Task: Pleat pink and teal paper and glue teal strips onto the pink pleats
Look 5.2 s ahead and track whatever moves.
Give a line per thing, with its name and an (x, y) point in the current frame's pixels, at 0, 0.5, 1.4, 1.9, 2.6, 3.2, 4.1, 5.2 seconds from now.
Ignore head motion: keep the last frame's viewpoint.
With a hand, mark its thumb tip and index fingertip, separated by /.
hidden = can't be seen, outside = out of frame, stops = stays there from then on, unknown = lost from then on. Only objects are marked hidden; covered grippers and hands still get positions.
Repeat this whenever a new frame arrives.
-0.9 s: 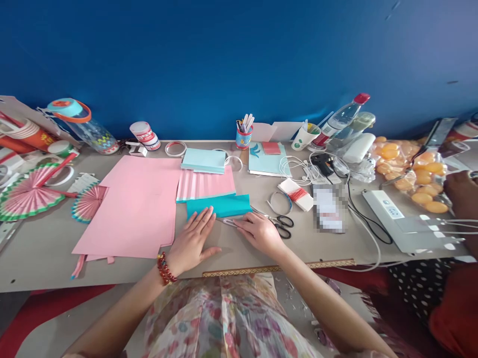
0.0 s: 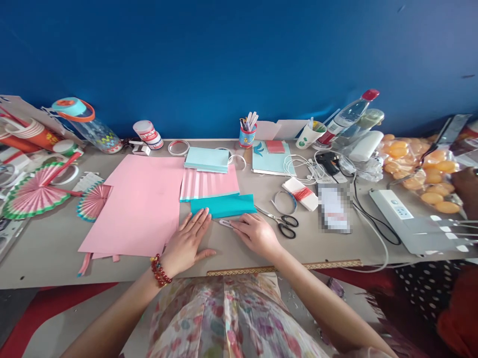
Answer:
slim craft knife: (233, 226) (231, 226) (217, 228) (220, 232) (216, 228) (213, 228) (210, 230) (207, 231)
left hand: (216, 251)/(214, 216) (205, 250)/(205, 216) (205, 251)/(205, 217) (188, 228)/(199, 209) (181, 233)/(189, 213) (179, 230)/(185, 206) stops
right hand: (237, 228)/(230, 225) (236, 228)/(230, 225) (227, 230)/(221, 225) (226, 229)/(222, 225) (227, 228)/(221, 225) (225, 229)/(219, 226) (221, 229)/(215, 226) (219, 229)/(213, 225)

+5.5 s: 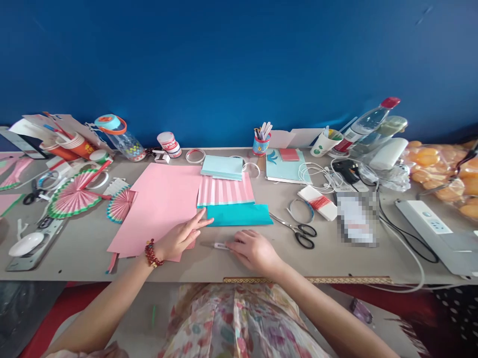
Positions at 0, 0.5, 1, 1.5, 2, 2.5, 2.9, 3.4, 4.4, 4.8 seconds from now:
teal paper sheet: (238, 215) (241, 224) (239, 228) (214, 148) (215, 157) stops
narrow teal paper strip: hidden hidden hidden hidden (220, 159) (215, 178) (201, 195) (239, 225) (231, 217) (237, 227)
pleated pink sheet with teal border: (226, 191) (226, 191) (226, 191) (226, 192) (255, 196) (270, 208) (233, 218) (235, 241) stops
slim craft knife: (228, 248) (296, 200) (290, 193) stops
left hand: (198, 232)/(205, 210) (218, 228)/(220, 229) (211, 236)/(215, 234) (191, 161)/(193, 159) (197, 163)/(197, 162) (191, 186)/(193, 182) (171, 200)/(175, 197) (211, 222)/(215, 221) (221, 210)/(222, 214) (223, 204)/(231, 203)
right hand: (233, 249)/(227, 246) (289, 200)/(287, 194) (265, 201)/(262, 194) (257, 200)/(253, 183) (286, 189)/(281, 182) (289, 174)/(281, 168) (269, 191)/(263, 183) (273, 236)/(279, 214) (243, 227)/(234, 213) (230, 213)/(230, 213)

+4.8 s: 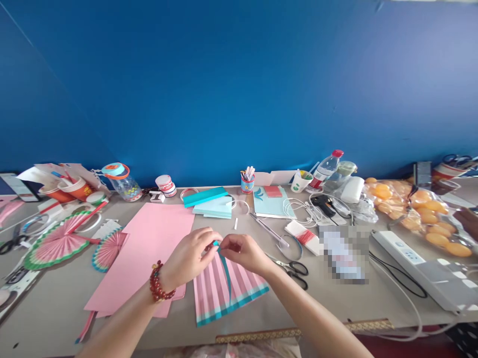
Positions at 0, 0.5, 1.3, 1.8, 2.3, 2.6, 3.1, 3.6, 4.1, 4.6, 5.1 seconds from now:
narrow teal paper strip: (226, 266) (226, 243) stops
thin roll of double-sided tape: (290, 248) (290, 248) (290, 248) (290, 248) (291, 244) (311, 244) (240, 245) (234, 242) (236, 243) (247, 234) (247, 234)
left hand: (214, 243)/(221, 242) (221, 241)/(217, 252) (210, 242)/(203, 246) (208, 211)/(212, 209) (213, 235)/(219, 236) (223, 268)/(227, 248) (217, 243)/(220, 242) (225, 245)/(221, 250) (222, 243)/(220, 247) (206, 231)/(204, 235) (204, 233)/(202, 237)
right hand: (221, 251)/(221, 252) (237, 236)/(229, 238) (250, 236)/(246, 237) (258, 240)/(254, 240) (297, 252)/(295, 254) (310, 245)/(313, 250) (246, 246)/(247, 250) (238, 249)/(238, 251) (238, 248)/(237, 249) (241, 233)/(242, 235) (241, 233)/(240, 238)

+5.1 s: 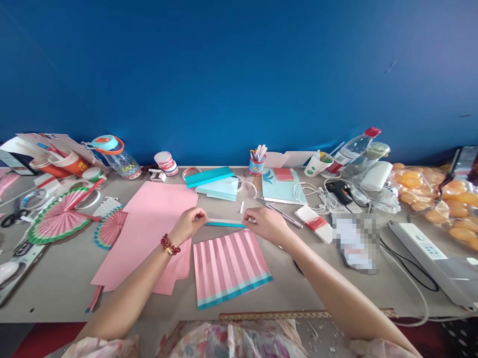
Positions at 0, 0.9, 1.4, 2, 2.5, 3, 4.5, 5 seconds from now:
left hand: (208, 218)/(206, 221) (207, 218)/(205, 222) (204, 217)/(203, 221) (205, 219)/(204, 224) (205, 220)/(205, 224) (206, 220)/(206, 224) (200, 218)/(205, 219) (219, 236)/(229, 229)

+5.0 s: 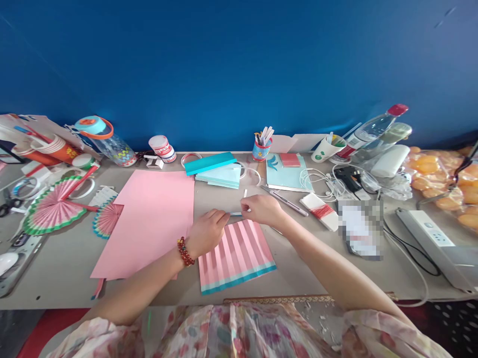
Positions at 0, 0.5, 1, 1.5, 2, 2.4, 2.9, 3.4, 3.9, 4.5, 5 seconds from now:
thin roll of double-sided tape: (252, 209) (253, 209) (252, 208) hidden hidden hidden (257, 210) (280, 213) (285, 216) (291, 225) (291, 225)
left hand: (221, 226)/(232, 218) (227, 234)/(231, 217) (227, 235)/(231, 218) (227, 235)/(230, 218) (227, 235)/(228, 217) (237, 234)/(239, 217) (240, 233)/(242, 218) stops
right hand: (246, 211)/(246, 212) (247, 210)/(246, 212) (247, 212)/(247, 211) (247, 212)/(246, 211) (248, 212)/(246, 211) (247, 215)/(245, 214) (247, 211)/(248, 217) (270, 209)/(274, 212) (273, 209)/(277, 212) (275, 214)/(277, 218) (275, 215)/(277, 218)

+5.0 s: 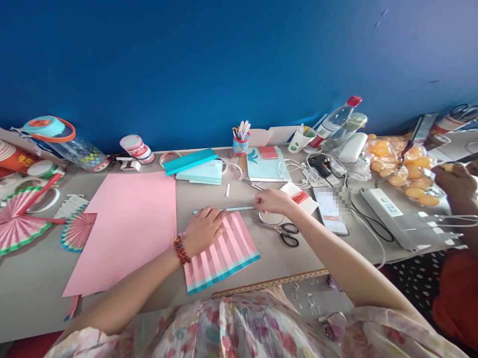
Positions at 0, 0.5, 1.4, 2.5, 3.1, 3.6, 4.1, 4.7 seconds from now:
narrow teal paper strip: (229, 210) (229, 210) (229, 210) (229, 210) (229, 210) (254, 215) (238, 208) (225, 215)
thin roll of double-sided tape: (272, 214) (272, 214) (272, 213) (269, 216) (275, 207) (260, 204) (283, 189) (261, 178)
left hand: (224, 227)/(227, 212) (225, 228)/(227, 212) (252, 221)/(255, 213) (253, 221)/(253, 220) (252, 219)/(256, 213) (250, 203)/(253, 198) (240, 201)/(242, 195) (214, 199)/(218, 199)
right hand: (257, 205)/(259, 209) (258, 207)/(260, 210) (261, 208)/(260, 211) (258, 205)/(257, 207) (272, 195)/(265, 192) (268, 203)/(262, 191) (274, 188)/(272, 171) (243, 194)/(239, 187)

